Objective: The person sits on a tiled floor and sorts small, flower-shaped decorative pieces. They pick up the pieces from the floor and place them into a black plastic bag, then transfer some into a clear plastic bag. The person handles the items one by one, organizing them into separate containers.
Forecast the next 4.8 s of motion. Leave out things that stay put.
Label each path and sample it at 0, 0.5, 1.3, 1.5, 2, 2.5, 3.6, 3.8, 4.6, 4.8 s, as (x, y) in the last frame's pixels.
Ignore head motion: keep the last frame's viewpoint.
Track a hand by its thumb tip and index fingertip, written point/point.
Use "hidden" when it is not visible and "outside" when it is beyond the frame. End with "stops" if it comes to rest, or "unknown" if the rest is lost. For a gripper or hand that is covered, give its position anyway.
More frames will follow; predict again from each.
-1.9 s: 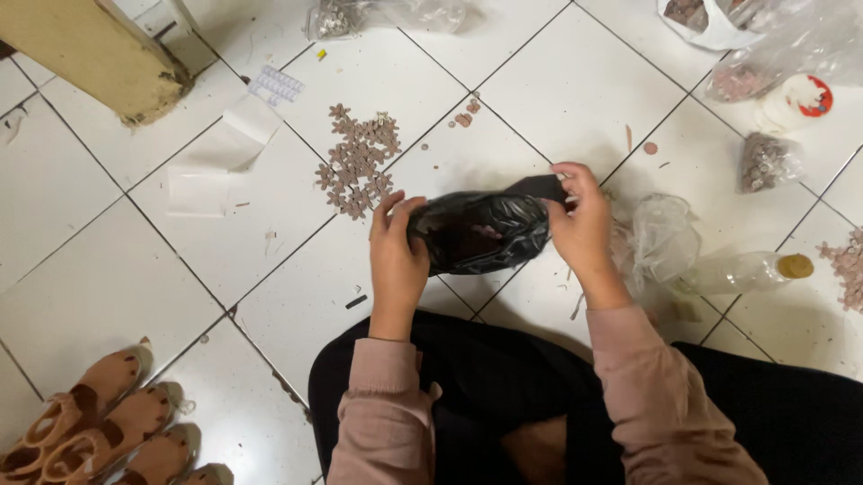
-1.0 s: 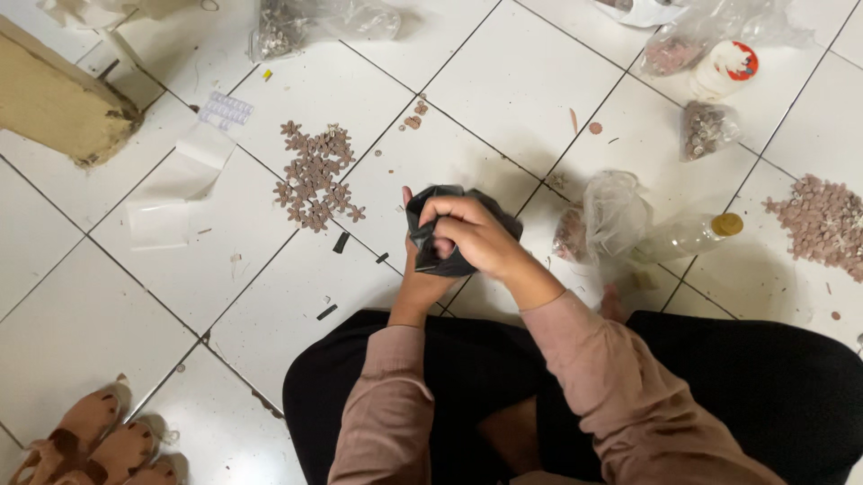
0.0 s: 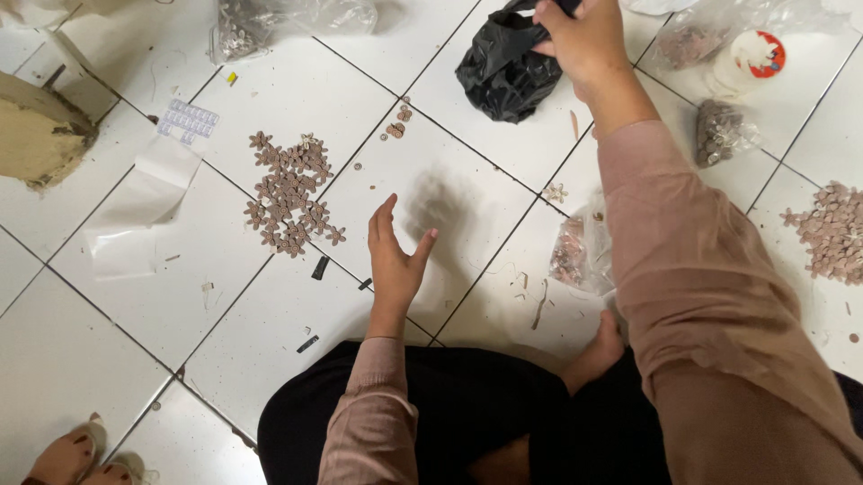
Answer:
small clear bag of round pieces: (724, 132) (724, 132) (724, 132) (724, 132) (724, 132) (724, 132) (733, 138) (728, 136) (407, 280) (410, 280)
left hand: (435, 232)/(393, 197) (410, 226)/(386, 197) (344, 217)/(331, 198) (346, 218)/(335, 202) (351, 228)/(350, 212) (368, 245)/(369, 235) (383, 248)/(385, 239) (392, 251)/(396, 240) (352, 278)/(405, 241) (357, 278)/(412, 246)
right hand: (540, 8)/outside (522, 183)/(525, 166) (354, 164)/(351, 149) (374, 182)/(367, 177) (384, 215)/(363, 193) (495, 195)/(487, 183) (742, 143)/(746, 143) (761, 133)/(766, 132) (444, 325)/(432, 310) (424, 337)/(416, 303)

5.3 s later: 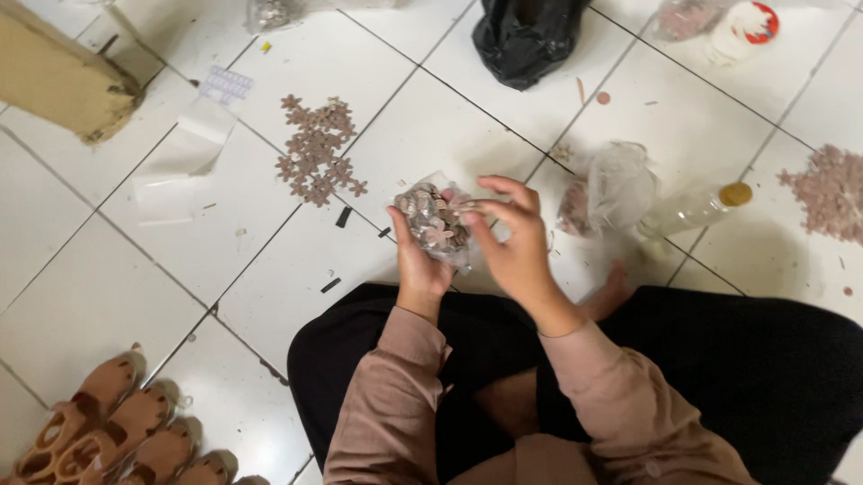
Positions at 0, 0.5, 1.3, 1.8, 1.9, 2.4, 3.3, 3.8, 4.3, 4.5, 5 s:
small clear bag of round pieces: (436, 221) (441, 215) (329, 201) (360, 197) (366, 197) (393, 194) (391, 191) (398, 195) (388, 194) (389, 197) (414, 203)
bunch of small round pieces: hidden hidden (447, 195) (452, 212) (451, 213) (442, 164) hidden hidden hidden hidden hidden
pink flower-shaped piece: (462, 207) (474, 204) (506, 174) stops
pink flower-shaped piece: (438, 237) (453, 230) (344, 213) (373, 212) (380, 209) (405, 204) hidden hidden (507, 170) stops
left hand: (385, 209)/(435, 186) (391, 203)/(436, 180) (275, 202)/(315, 169) (310, 194)/(347, 169) (318, 191)/(355, 167) (347, 182)/(385, 165) (349, 185)/(395, 165) (346, 187)/(391, 162) (343, 187)/(381, 168) (344, 189)/(383, 168) (368, 184)/(411, 172)
right hand: (468, 219)/(465, 211) (482, 207)/(479, 200) (474, 205)/(447, 178) (463, 220)/(453, 214) (467, 221)/(455, 215) (446, 167)/(442, 159) (396, 217)/(386, 203) (431, 169)/(430, 163) (465, 215)/(459, 207) (454, 233)/(446, 228) (448, 194)/(452, 176)

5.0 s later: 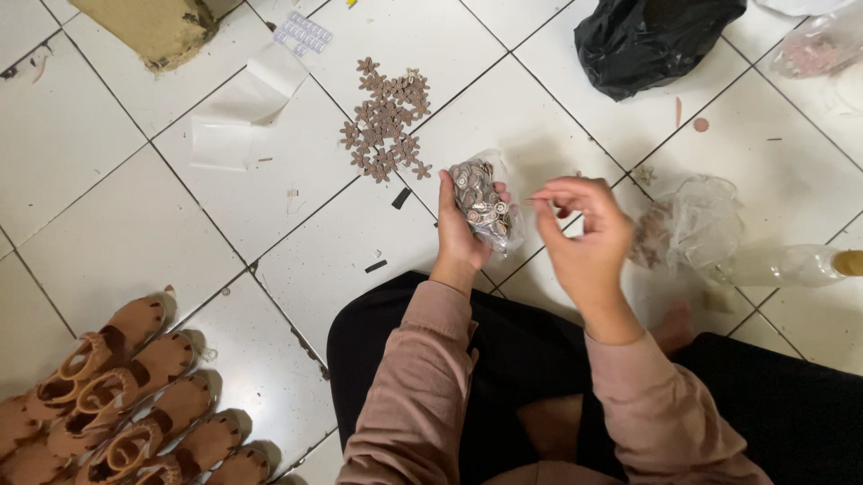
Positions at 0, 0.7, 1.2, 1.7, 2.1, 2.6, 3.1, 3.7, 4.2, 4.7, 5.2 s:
small clear bag of round pieces: (483, 202) (521, 219) (528, 226) (583, 235) (576, 229) (569, 226) (553, 203) (544, 212) (538, 216) (549, 208) (551, 206)
white plastic bag: outside outside outside outside outside outside outside outside outside outside (759, 32)
left hand: (439, 172)/(487, 169) (476, 193)/(520, 193) (489, 197)/(524, 195) (568, 225)/(569, 206) (551, 202)/(558, 203) (552, 212)/(545, 214) (538, 197)/(530, 195) (526, 207)/(518, 207) (523, 210)/(515, 212) (533, 202)/(524, 202) (535, 200)/(526, 199)
right hand: (540, 205)/(551, 188) (536, 258)/(547, 246) (545, 250)/(557, 233) (605, 227)/(603, 221) (605, 211)/(598, 209) (635, 172)/(644, 153) outside outside (780, 21)/outside (725, 78)/(743, 85) (763, 50)/outside

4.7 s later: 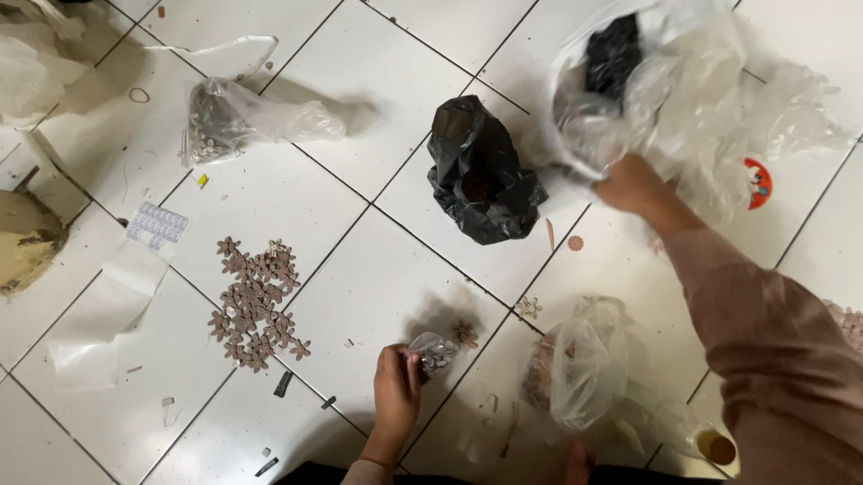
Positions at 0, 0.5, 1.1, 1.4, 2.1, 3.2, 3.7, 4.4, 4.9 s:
small clear bag of round pieces: (433, 354) (433, 354) (432, 346) (382, 358) outside outside outside outside outside
white plastic bag: (634, 97) (602, 142) (648, 165) (645, 332) (366, 470) outside outside stops
large clear bag of brown pieces: hidden hidden hidden hidden (323, 476) outside outside outside outside
crumpled clear plastic bag: hidden hidden hidden hidden (372, 473) outside stops
left hand: (414, 353)/(407, 352) (414, 353)/(407, 350) (408, 345)/(402, 346) (346, 359)/(347, 360) outside outside outside outside outside
right hand: (586, 182)/(607, 182) (607, 163)/(639, 88) (732, 126)/(762, 97) (681, 294)/(727, 252) (374, 477)/(394, 451) outside outside outside outside

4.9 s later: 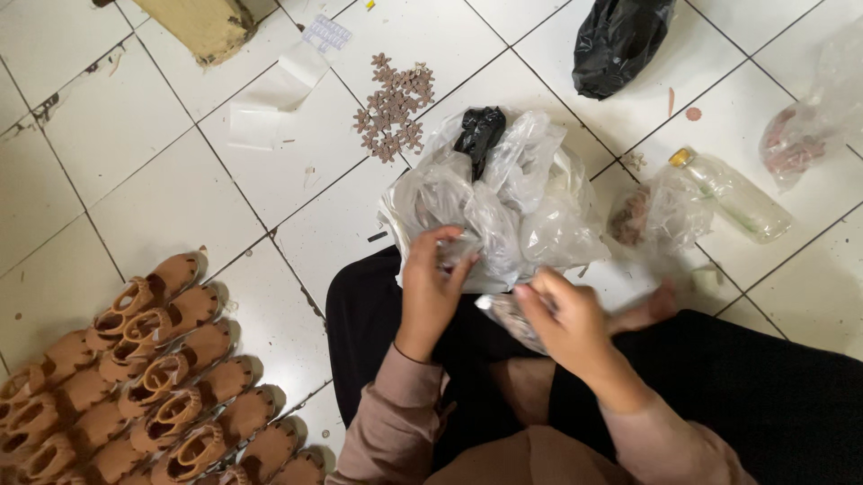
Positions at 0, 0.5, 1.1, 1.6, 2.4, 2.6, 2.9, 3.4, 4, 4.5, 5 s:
small clear bag of round pieces: (516, 318) (528, 280) (505, 256) (399, 221) (406, 218) (406, 216) (406, 212) hidden hidden hidden hidden
large clear bag of brown pieces: (452, 218) (412, 214) (417, 221) (402, 228) (405, 221) (406, 222) (412, 223) (397, 195) (381, 209) (380, 205) (232, 178)
crumpled clear plastic bag: (542, 186) (499, 181) (411, 187) (411, 187) (411, 187) (411, 187) (411, 187) (411, 187) (497, 178) (535, 183) (501, 160)
left hand: (467, 255)/(454, 233) (409, 238)/(409, 220) (414, 247)/(400, 205) (401, 238)/(380, 201) (387, 234)/(379, 204) (387, 242)/(385, 214) (404, 274)/(344, 206) (437, 203)/(423, 171) (360, 195)/(375, 164) (382, 191)/(398, 172) (97, 252)/(138, 226)
right hand: (523, 288)/(534, 295) (502, 234)/(494, 209) (498, 199)/(497, 200) (403, 198)/(419, 198) (418, 218)/(413, 199) (403, 218)/(398, 209) (459, 222)/(441, 181) (423, 200)/(421, 168) (530, 194)/(529, 168) (564, 184)/(568, 168) (529, 186)/(545, 145)

